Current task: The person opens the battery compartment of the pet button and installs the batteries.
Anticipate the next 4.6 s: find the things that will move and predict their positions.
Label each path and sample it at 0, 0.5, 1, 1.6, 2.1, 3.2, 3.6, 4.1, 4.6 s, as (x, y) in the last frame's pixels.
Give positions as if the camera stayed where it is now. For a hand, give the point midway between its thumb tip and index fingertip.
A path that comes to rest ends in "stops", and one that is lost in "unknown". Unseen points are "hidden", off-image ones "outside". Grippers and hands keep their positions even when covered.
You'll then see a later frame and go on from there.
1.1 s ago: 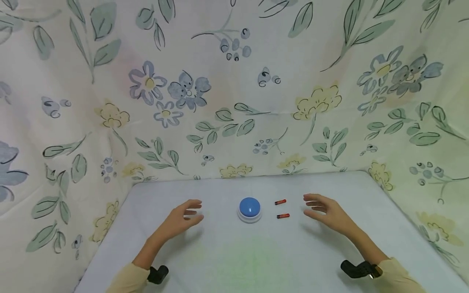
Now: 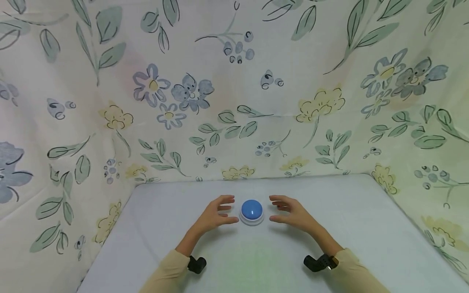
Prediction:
left hand: (235, 209) (244, 209) (246, 209) (248, 212) (249, 209) (250, 210) stops
right hand: (271, 209) (261, 209) (256, 210) (254, 212) (256, 211) (257, 214) (260, 213) stops

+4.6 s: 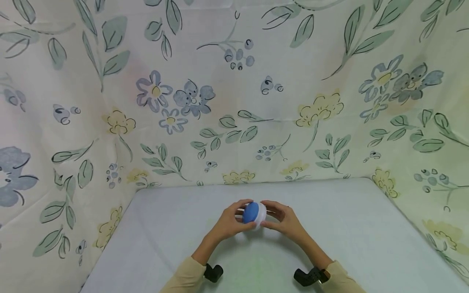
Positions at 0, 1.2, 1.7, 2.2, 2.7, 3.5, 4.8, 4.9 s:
left hand: (254, 214) (255, 213) (255, 213) (256, 215) (255, 218) (251, 222) (248, 224) (248, 223)

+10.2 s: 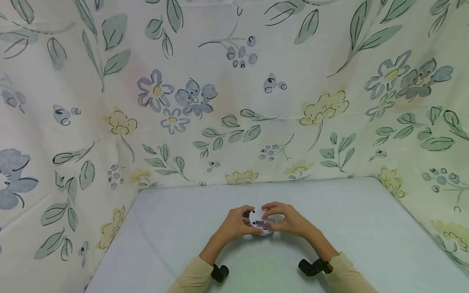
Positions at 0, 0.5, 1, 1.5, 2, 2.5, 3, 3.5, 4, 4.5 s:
white battery cover: (264, 221) (264, 220) (269, 217) (277, 217) (288, 220) (295, 227) (296, 234) (301, 246) stops
right hand: (265, 224) (266, 220) (272, 216) (282, 217) (293, 222) (301, 229) (301, 235) (303, 234) (303, 217) (297, 211)

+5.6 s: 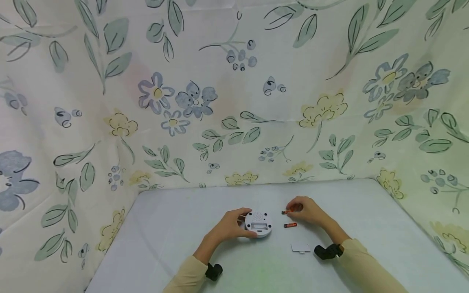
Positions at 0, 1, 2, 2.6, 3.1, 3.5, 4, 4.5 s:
red and black battery: (287, 212) (284, 210) (269, 216) (266, 219) (261, 224) (257, 224) stops
right hand: (288, 214) (285, 214) (270, 219) (267, 222) (262, 226) (260, 226) (264, 218) (262, 218)

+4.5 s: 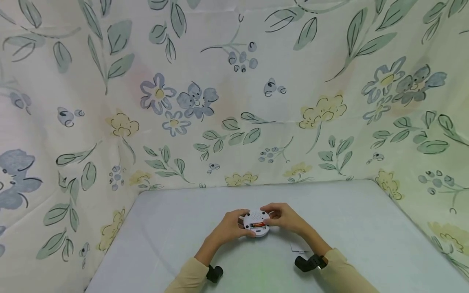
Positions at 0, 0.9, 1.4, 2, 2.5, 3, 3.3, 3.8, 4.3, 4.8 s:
red and black battery: (289, 225) (289, 225) (289, 225) (289, 225) (289, 225) (289, 225) (290, 225) (290, 224) (286, 216) (279, 212)
right hand: (262, 218) (267, 216) (281, 213) (292, 220) (292, 224) (294, 229) (294, 229) (294, 227) (290, 219) (282, 214)

